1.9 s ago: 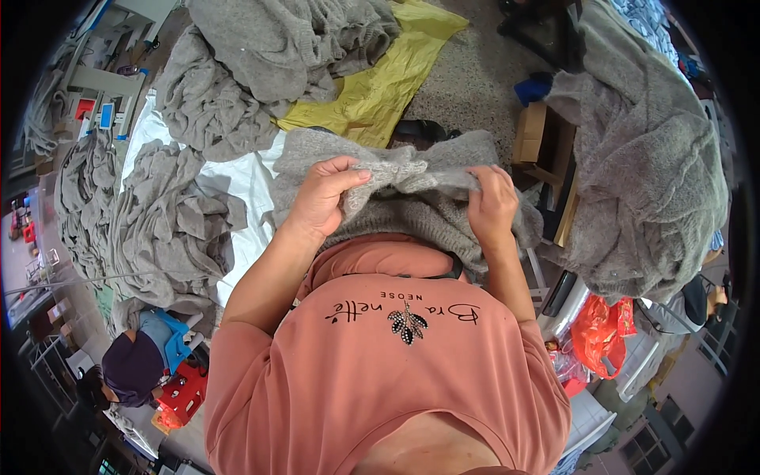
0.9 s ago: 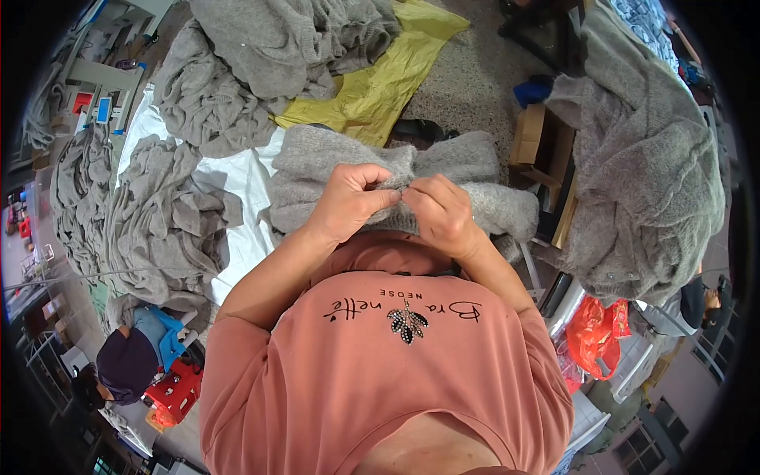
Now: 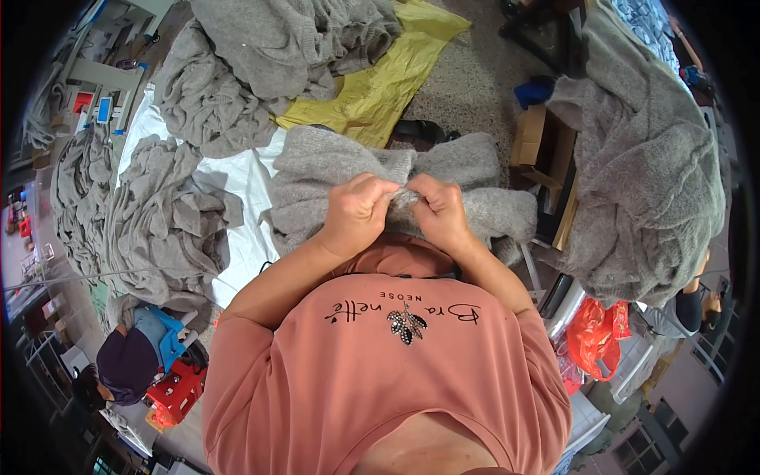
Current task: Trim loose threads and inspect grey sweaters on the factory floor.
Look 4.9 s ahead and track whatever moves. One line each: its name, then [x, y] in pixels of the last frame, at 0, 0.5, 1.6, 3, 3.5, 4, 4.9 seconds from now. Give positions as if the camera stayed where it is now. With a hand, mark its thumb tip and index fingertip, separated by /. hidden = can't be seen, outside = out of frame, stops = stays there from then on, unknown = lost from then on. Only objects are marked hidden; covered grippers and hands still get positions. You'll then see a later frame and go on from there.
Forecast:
grey knit sweater: [400, 173] [399, 179] [400, 181] [420, 172] [402, 170] [399, 170] [403, 179]
left hand: [387, 191]/[395, 187] [378, 190]/[375, 189] [392, 209]/[392, 209] [399, 185]/[402, 186] [389, 183]/[392, 185] [390, 199]/[393, 193] [389, 193]/[389, 194]
right hand: [416, 203]/[407, 190] [438, 187]/[437, 179] [406, 201]/[404, 197] [410, 224]/[400, 212] [405, 202]/[402, 196] [407, 202]/[400, 195] [405, 199]/[412, 202]

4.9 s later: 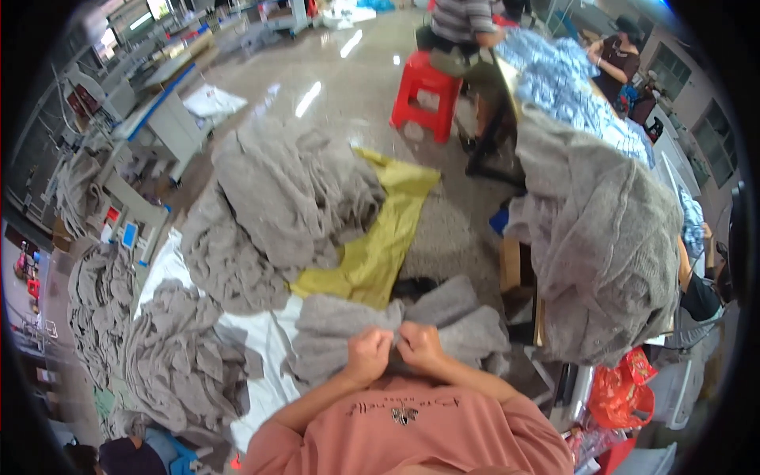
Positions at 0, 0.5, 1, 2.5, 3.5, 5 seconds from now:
left hand: [388, 336]/[388, 337] [369, 342]/[367, 342] [385, 343]/[386, 342] [343, 311]/[342, 307] [387, 336]/[389, 338] [382, 342]/[384, 343]
right hand: [401, 339]/[407, 340] [415, 342]/[410, 330] [392, 339]/[392, 331] [435, 337]/[430, 328] [406, 346]/[401, 342] [403, 350]/[398, 347]

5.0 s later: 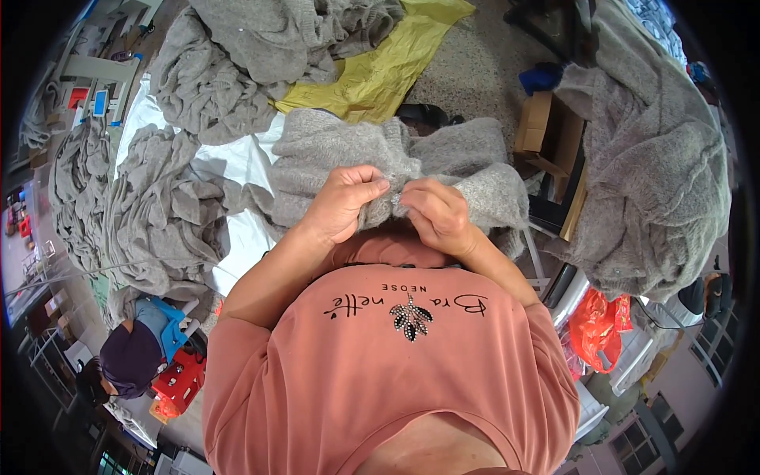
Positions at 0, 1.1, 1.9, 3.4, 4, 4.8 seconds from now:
grey knit sweater: [398, 169] [397, 167] [397, 164] [410, 156] [398, 154] [386, 155]
left hand: [386, 185]/[389, 188] [387, 201]/[390, 197] [385, 192]/[391, 184] [388, 175]/[390, 173] [375, 181]/[378, 180] [387, 172]/[388, 172]
right hand: [413, 202]/[408, 198] [396, 207]/[395, 190] [408, 208]/[409, 193] [404, 193]/[399, 184] [392, 183]/[389, 175] [407, 178]/[413, 180]

